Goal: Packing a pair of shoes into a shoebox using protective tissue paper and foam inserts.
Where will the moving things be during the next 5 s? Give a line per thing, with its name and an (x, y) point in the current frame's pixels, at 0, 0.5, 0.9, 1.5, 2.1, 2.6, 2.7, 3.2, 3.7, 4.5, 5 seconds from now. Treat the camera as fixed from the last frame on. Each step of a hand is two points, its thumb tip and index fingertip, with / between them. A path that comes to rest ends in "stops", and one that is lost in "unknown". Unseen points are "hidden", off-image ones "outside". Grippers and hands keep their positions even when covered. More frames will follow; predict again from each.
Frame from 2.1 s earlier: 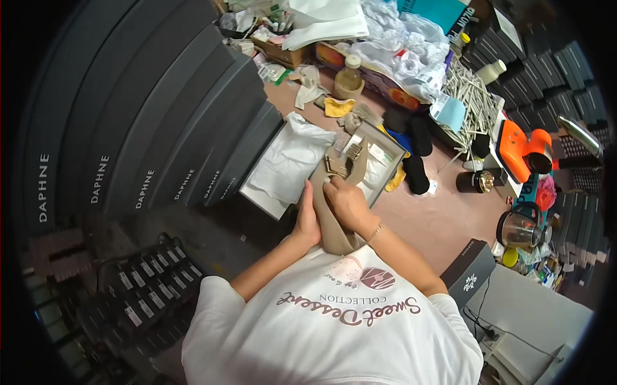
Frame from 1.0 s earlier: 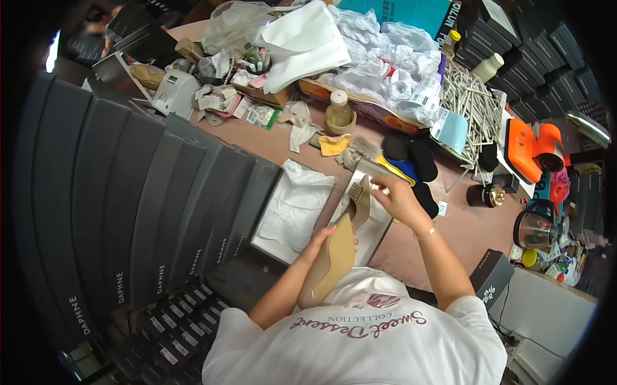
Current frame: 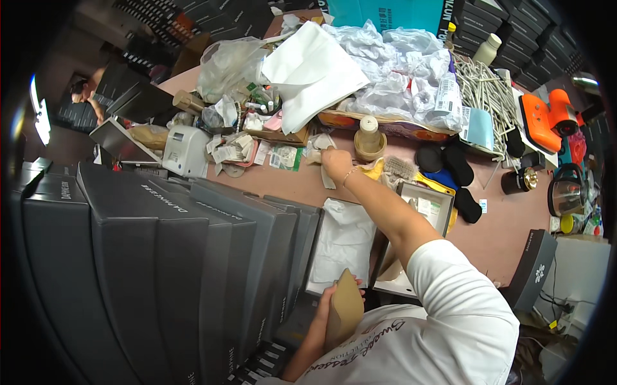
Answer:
beige high-heeled shoe with buckle: (344, 308) (389, 317) (441, 328) (369, 320) (361, 311) (380, 315) (377, 315) (364, 309) (381, 313) (407, 319) (413, 313)
small yellowish-white wiping cloth: (321, 146) (399, 275) (456, 257) (385, 126) (382, 115) (429, 169) (427, 169) (382, 118) (386, 295) (386, 295) (406, 275)
clear plastic bottle with white cap: (368, 137) (368, 137) (368, 137) (368, 137) (370, 140) (410, 125) (410, 124) (367, 143) (371, 139) stops
left hand: (334, 283)/(354, 276) (360, 269)/(382, 260) (399, 271)/(417, 255) (350, 269)/(371, 256) (349, 269)/(368, 258) (373, 263)/(388, 256) (369, 264)/(384, 252) (360, 260)/(370, 248) (369, 251)/(381, 237) (373, 255)/(387, 241) (373, 257)/(389, 244)
right hand: (325, 160)/(325, 154) (405, 289)/(406, 275) (452, 255)/(450, 248) (387, 141)/(384, 128) (379, 126)/(378, 103) (439, 151)/(428, 149) (436, 150)/(425, 148) (378, 131)/(375, 112) (391, 291)/(396, 288) (387, 310)/(391, 306) (402, 297)/(406, 294)

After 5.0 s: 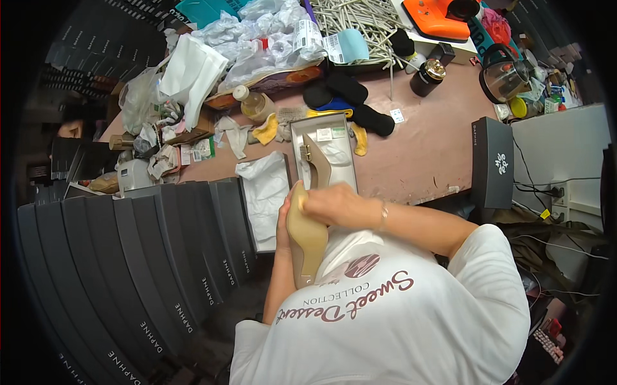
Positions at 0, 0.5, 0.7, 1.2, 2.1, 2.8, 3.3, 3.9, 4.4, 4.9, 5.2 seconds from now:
beige high-heeled shoe with buckle: (306, 234) (306, 233) (300, 235) (302, 237) (262, 206) stops
beige high-heeled shoe with buckle: (317, 164) (317, 164) (317, 164) (317, 164) (315, 171) (316, 238) (313, 238) (313, 237) (312, 234) (304, 229) (303, 230)
small yellowish-white wiping cloth: (302, 203) (296, 218) (294, 224) (300, 212) (355, 135) (317, 213) (314, 208) (311, 202) (276, 136) (250, 86) (241, 92)
left hand: (284, 200)/(299, 184) (280, 198)/(295, 182) (279, 199)/(295, 183) (280, 202)/(304, 189) (320, 201)/(306, 171) (305, 198)/(321, 184) (297, 202)/(314, 185) (291, 203)/(311, 187) (292, 202)/(314, 189) (280, 203)/(296, 184) (279, 206)/(294, 189)
right hand: (317, 227)/(317, 222) (295, 235)/(297, 231) (307, 246)/(309, 241) (307, 228)/(311, 224) (356, 136)/(358, 141) (320, 216)/(321, 212) (311, 232)/(314, 226) (318, 224)/(322, 219) (312, 228)/(315, 223) (257, 94)/(253, 87) (250, 104)/(238, 93)

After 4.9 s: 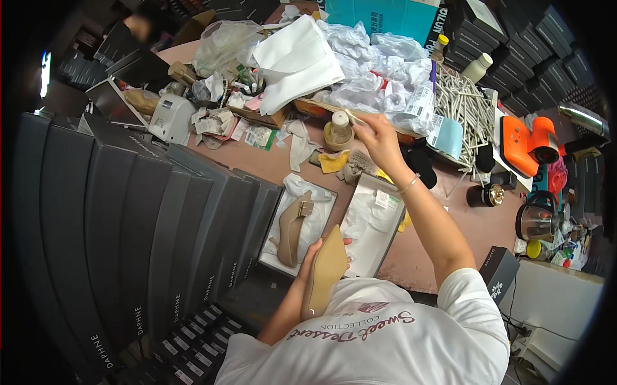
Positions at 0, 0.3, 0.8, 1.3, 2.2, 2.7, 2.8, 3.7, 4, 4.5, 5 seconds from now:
small yellowish-white wiping cloth: (354, 118) (337, 114) (432, 148) (349, 107) (357, 134) (330, 278) (345, 231) (337, 283) (342, 245) (343, 243) (347, 275)
clear plastic bottle with white cap: (338, 130) (333, 134) (393, 136) (341, 132) stops
left hand: (317, 239)/(338, 228) (313, 240)/(332, 231) (317, 240)/(339, 232) (309, 244)/(328, 230) (309, 243)/(328, 231) (327, 238)/(344, 229) (328, 241)/(344, 229) (329, 241)/(350, 231) (326, 240)/(347, 231) (328, 243)/(348, 234) (333, 237)/(352, 230)
right hand: (356, 131)/(355, 121) (338, 131)/(335, 114) (427, 146)/(433, 136) (350, 120)/(345, 102) (355, 146)/(355, 138) (334, 289)/(339, 286) (331, 292)/(337, 289) (343, 291)/(348, 288) (336, 279)/(341, 275) (346, 257)/(351, 256) (354, 283)/(360, 283)

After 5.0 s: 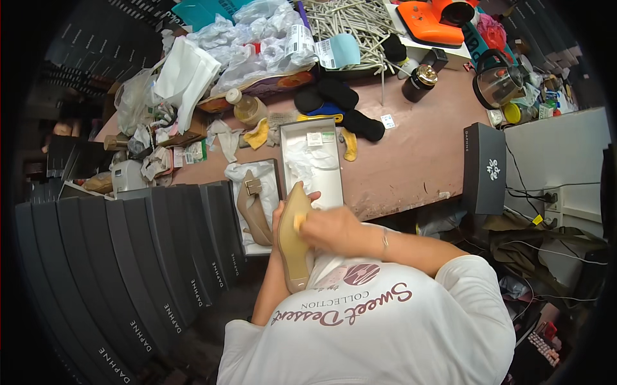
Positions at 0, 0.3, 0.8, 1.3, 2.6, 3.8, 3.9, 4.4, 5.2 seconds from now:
beige high-heeled shoe with buckle: (252, 207) (252, 207) (252, 207) (251, 205) (267, 212) (253, 201) (251, 196) (238, 200) (238, 200)
beige high-heeled shoe with buckle: (294, 236) (298, 230) (307, 187) (319, 181) (328, 179) (304, 157) stops
small yellowish-white wiping cloth: (299, 221) (360, 155) (368, 158) stops
sheet of white tissue paper: hidden hidden hidden hidden hidden (261, 5) (266, 3) outside (247, 183)
left hand: (278, 195)/(298, 180) (277, 207)/(309, 195) (306, 190)/(282, 178) (250, 220)/(239, 213) (285, 203)/(304, 209) (254, 206)/(246, 200) (255, 205)/(247, 197) (276, 178)/(255, 164) (241, 174)/(237, 170)
right hand: (310, 226)/(313, 222) (360, 164)/(362, 157) (314, 197)/(311, 161) (331, 184)/(331, 154) (322, 183)/(320, 199) (283, 18)/(286, 6) (281, 1)/outside outside (330, 180)/(327, 161)

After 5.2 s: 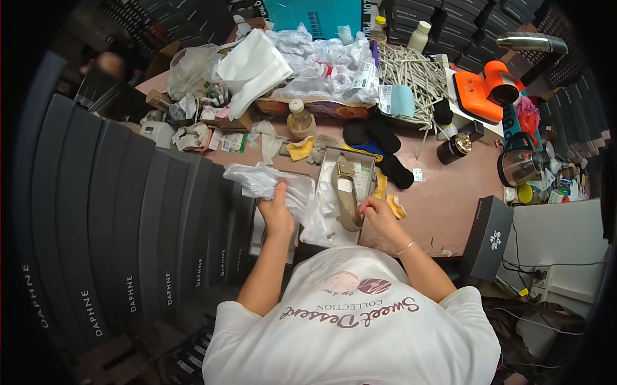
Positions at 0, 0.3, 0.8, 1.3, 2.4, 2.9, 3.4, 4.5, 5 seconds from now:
beige high-heeled shoe with buckle: (284, 202) (284, 202) (284, 202) (284, 202) (284, 202) (284, 202) (284, 202) (284, 202) (277, 212)
sheet of white tissue paper: (284, 191) (301, 203) (319, 228) (326, 223) (339, 222) (339, 225) (340, 225) (318, 207) (316, 207)
left hand: (282, 181)/(279, 176) (307, 199)/(296, 192) (267, 227)/(274, 217) (268, 232)/(264, 221) (272, 224)/(276, 214) (261, 222)/(274, 216) (285, 234)/(292, 223) (307, 200)/(304, 188) (277, 181)/(272, 175)
right hand: (356, 212)/(357, 196) (334, 212)/(332, 202) (372, 217)/(365, 214) (387, 219)/(387, 210) (409, 203)/(406, 198) (412, 201)/(412, 200) (364, 203)/(362, 192) (337, 208)/(338, 206) (408, 256)/(410, 257)

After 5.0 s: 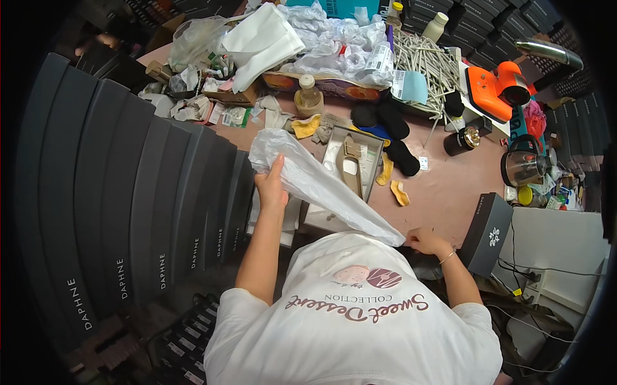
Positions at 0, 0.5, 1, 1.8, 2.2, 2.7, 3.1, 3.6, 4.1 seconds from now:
beige high-heeled shoe with buckle: (283, 190) (277, 198) (295, 236) (320, 245) (321, 243) (307, 255) (303, 261) (299, 254) (334, 220)
sheet of white tissue paper: (320, 187) (346, 175) (301, 160) (296, 201) (306, 196) (329, 211) (329, 208) (332, 199) (321, 177)
left hand: (281, 157)/(276, 151) (270, 195)/(262, 187) (281, 231)/(290, 225) (321, 234)/(326, 219) (322, 233)/(323, 226) (315, 216)/(315, 193) (320, 215)/(318, 191) (313, 204)/(310, 184) (321, 180)/(319, 171)
right hand: (409, 244)/(410, 245) (357, 183)/(356, 177) (342, 182)/(325, 162) (362, 210)/(359, 209) (359, 198)/(358, 196) (339, 227)/(329, 218) (336, 241)/(332, 232) (355, 186)/(356, 180) (321, 175)/(326, 172)

